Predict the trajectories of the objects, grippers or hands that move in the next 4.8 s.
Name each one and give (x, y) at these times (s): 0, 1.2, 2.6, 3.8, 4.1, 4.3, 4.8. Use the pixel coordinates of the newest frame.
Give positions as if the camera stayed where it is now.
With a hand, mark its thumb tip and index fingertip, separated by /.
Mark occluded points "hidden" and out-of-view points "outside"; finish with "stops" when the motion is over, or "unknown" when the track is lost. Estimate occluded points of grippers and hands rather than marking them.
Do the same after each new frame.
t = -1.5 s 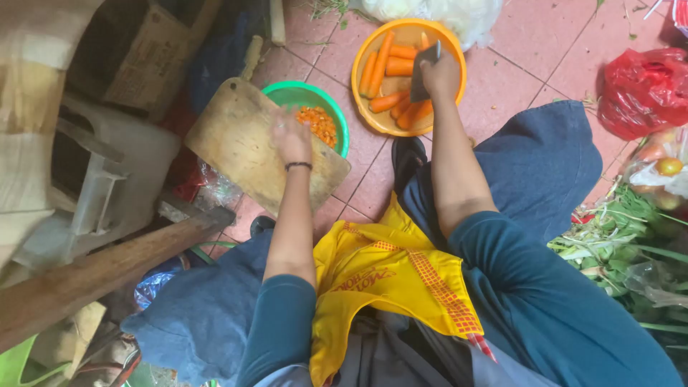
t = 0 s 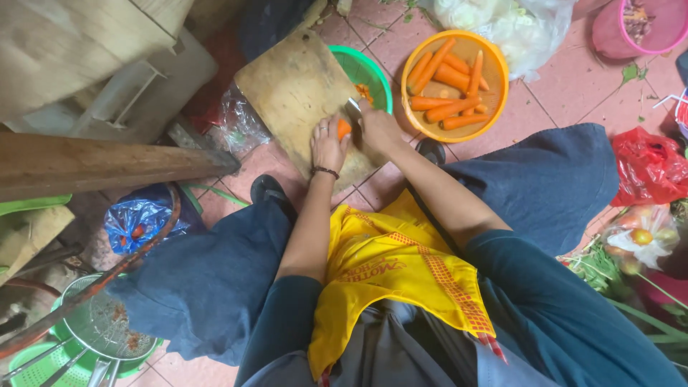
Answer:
metal crinkle cutter: (355, 110) (355, 105) (342, 116) (339, 124) (337, 120) (336, 123) (340, 117)
left hand: (348, 137)/(337, 114) (349, 138)/(338, 114) (342, 147)/(334, 130) stops
right hand: (361, 122)/(366, 110) (365, 118)/(364, 103) (352, 133)/(347, 111) (355, 141)/(349, 123) (354, 136)/(349, 119) (354, 139)/(347, 122) (350, 132)/(342, 106)

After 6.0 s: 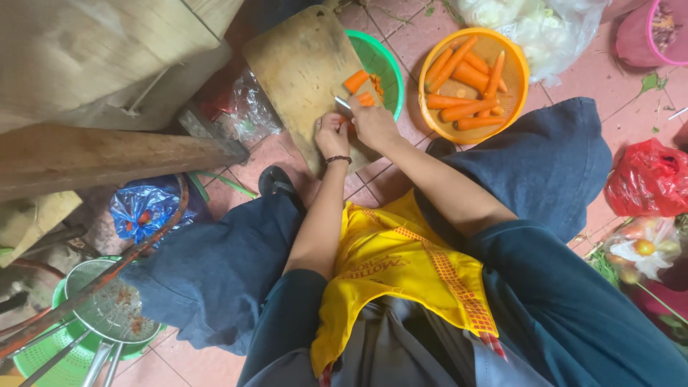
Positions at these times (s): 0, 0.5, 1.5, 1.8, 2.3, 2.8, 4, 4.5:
metal crinkle cutter: (343, 105) (341, 110) (362, 98) (359, 111) (341, 109) (336, 108) (346, 106) (332, 116)
left hand: (345, 123)/(339, 118) (343, 121)/(339, 116) (330, 134)/(337, 112) (335, 135)/(329, 118) (340, 128)/(338, 116) (337, 130)/(337, 119) stops
right hand: (356, 121)/(355, 105) (353, 120)/(353, 109) (365, 110)/(373, 98) (361, 122)/(366, 107) (351, 119)/(354, 110) (350, 122)/(349, 111) (349, 119)/(353, 103) (345, 127)/(345, 120)

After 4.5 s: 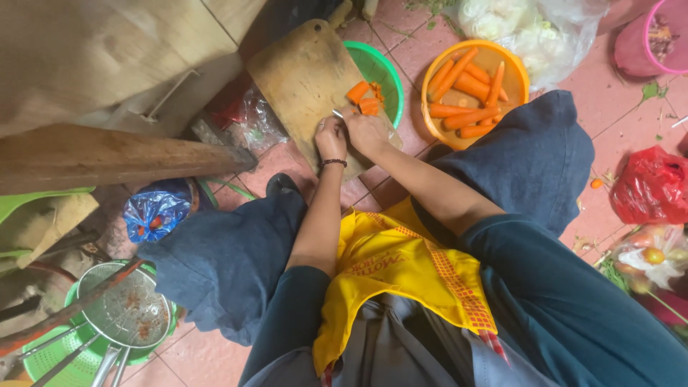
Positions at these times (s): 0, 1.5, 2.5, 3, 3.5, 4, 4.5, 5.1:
metal crinkle cutter: (338, 115) (402, 92) (356, 103) (352, 104) (350, 108) (343, 115) (343, 115) (351, 107)
carrot piece: hidden (359, 120) (336, 130) (347, 122) (346, 126) hidden hidden (344, 125)
left hand: (339, 128)/(339, 125) (352, 118)/(347, 112) (334, 131)/(326, 120) (349, 124)/(347, 116) (346, 127)/(344, 121) stops
right hand: (350, 125)/(350, 119) (401, 87)/(410, 81) (363, 116)/(366, 100) (361, 117)/(362, 103) (357, 121)/(361, 109) (354, 125)/(353, 113) (351, 125)/(352, 115) (351, 119)/(356, 106)

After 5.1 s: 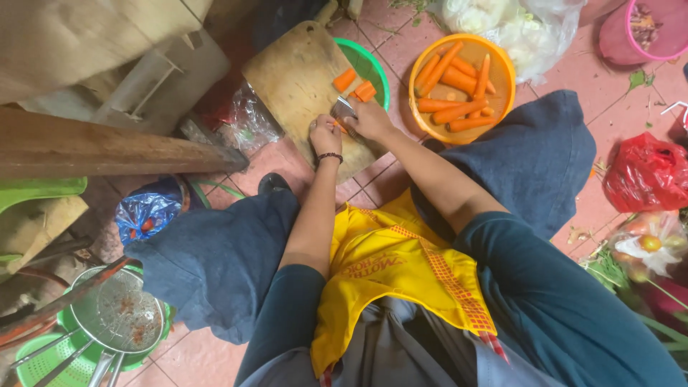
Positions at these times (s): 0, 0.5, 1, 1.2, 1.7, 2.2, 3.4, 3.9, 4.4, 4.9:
metal crinkle cutter: (344, 108) (363, 98) (354, 109) (348, 107) (349, 103) (347, 106) (339, 110) (350, 105) (383, 73) (333, 114)
stack of carrot slices: (364, 91) (364, 91) (364, 91) (364, 91) (364, 91) (364, 91) (364, 91) (364, 91) (363, 79) (314, 123)
left hand: (336, 127)/(333, 121) (339, 131)/(351, 117) (345, 137)/(338, 115) (345, 132)/(338, 114) (350, 130)/(341, 113) (347, 130)/(342, 112) (343, 132)/(341, 121) (343, 129)/(335, 116) (351, 89)/(354, 75) (305, 125)/(302, 117)
right hand: (345, 120)/(349, 106) (366, 109)/(371, 92) (361, 121)/(362, 104) (355, 119)/(356, 106) (356, 115)/(358, 102) (356, 115)/(357, 107) (350, 120)/(350, 112) (351, 115)/(359, 100) (382, 83)/(391, 64) (338, 129)/(341, 118)

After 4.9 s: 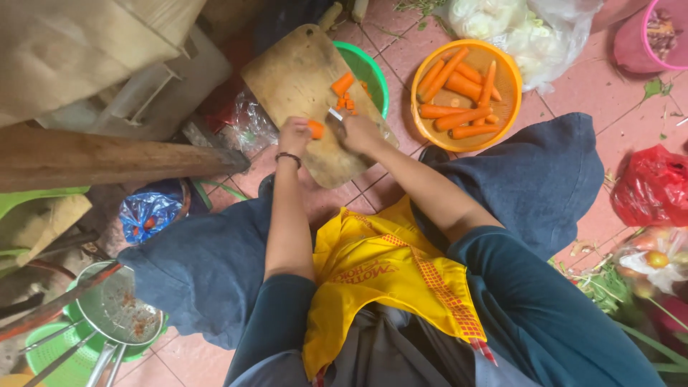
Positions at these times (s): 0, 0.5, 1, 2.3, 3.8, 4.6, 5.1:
stack of carrot slices: (315, 129) (324, 123) (322, 123) hidden (330, 130) stops
left hand: (307, 129)/(304, 120) (330, 123)/(327, 118) (331, 126)/(328, 119) (327, 125)/(326, 125) (334, 135)/(332, 121) (332, 131)/(332, 123) (329, 130)/(328, 125)
right hand: (340, 135)/(343, 124) (339, 122)/(342, 109) (340, 124)/(339, 113) (337, 127)/(335, 119) (343, 126)/(340, 112) (339, 124)/(340, 114) (337, 120)/(340, 106)

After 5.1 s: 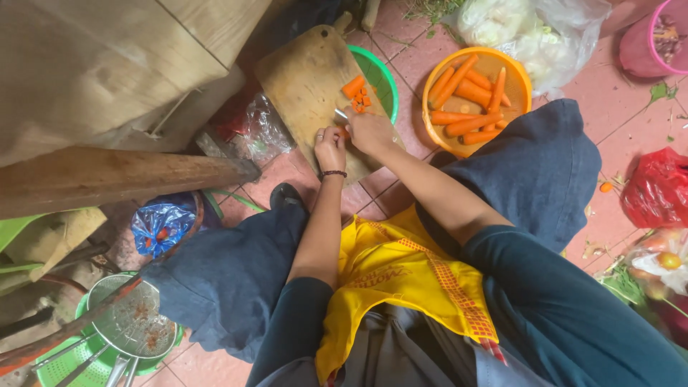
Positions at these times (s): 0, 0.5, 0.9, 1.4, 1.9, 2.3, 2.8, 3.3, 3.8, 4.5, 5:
wooden cutting board: (326, 104) (326, 104) (326, 104) (326, 104) (323, 107) (325, 126) (324, 129) (326, 133) (329, 125) stops
metal crinkle cutter: (342, 116) (343, 113) (339, 120) (333, 122) (348, 112) (390, 98) (389, 108) (389, 112) (342, 149) (345, 96) (350, 84)
thick carrot chunk: (354, 86) (354, 86) (354, 86) (354, 86) (354, 86) (354, 86) (354, 86) (354, 86) (291, 133) (282, 141) (281, 140)
pile of diced carrot: (361, 102) (361, 102) (361, 102) (361, 102) (347, 130) (356, 135) (356, 135) (356, 135) (364, 115) (337, 120) hidden
left hand: (340, 137)/(339, 132) (341, 134)/(339, 130) (342, 132)/(341, 129) (336, 126)/(336, 123) (309, 140)/(287, 132) (312, 160)/(300, 144) (308, 159)/(299, 152) (334, 123)/(325, 111) (291, 140)/(272, 129) (281, 146)/(268, 134) (282, 145)/(268, 132)
right hand: (349, 127)/(351, 113) (352, 123)/(350, 108) (348, 131)/(349, 121) (345, 127)/(346, 123) (350, 122)/(356, 108) (396, 107)/(399, 91) (396, 115)/(399, 104) (393, 117)/(397, 107) (354, 154)/(348, 146) (347, 105)/(350, 89) (353, 94)/(358, 88)

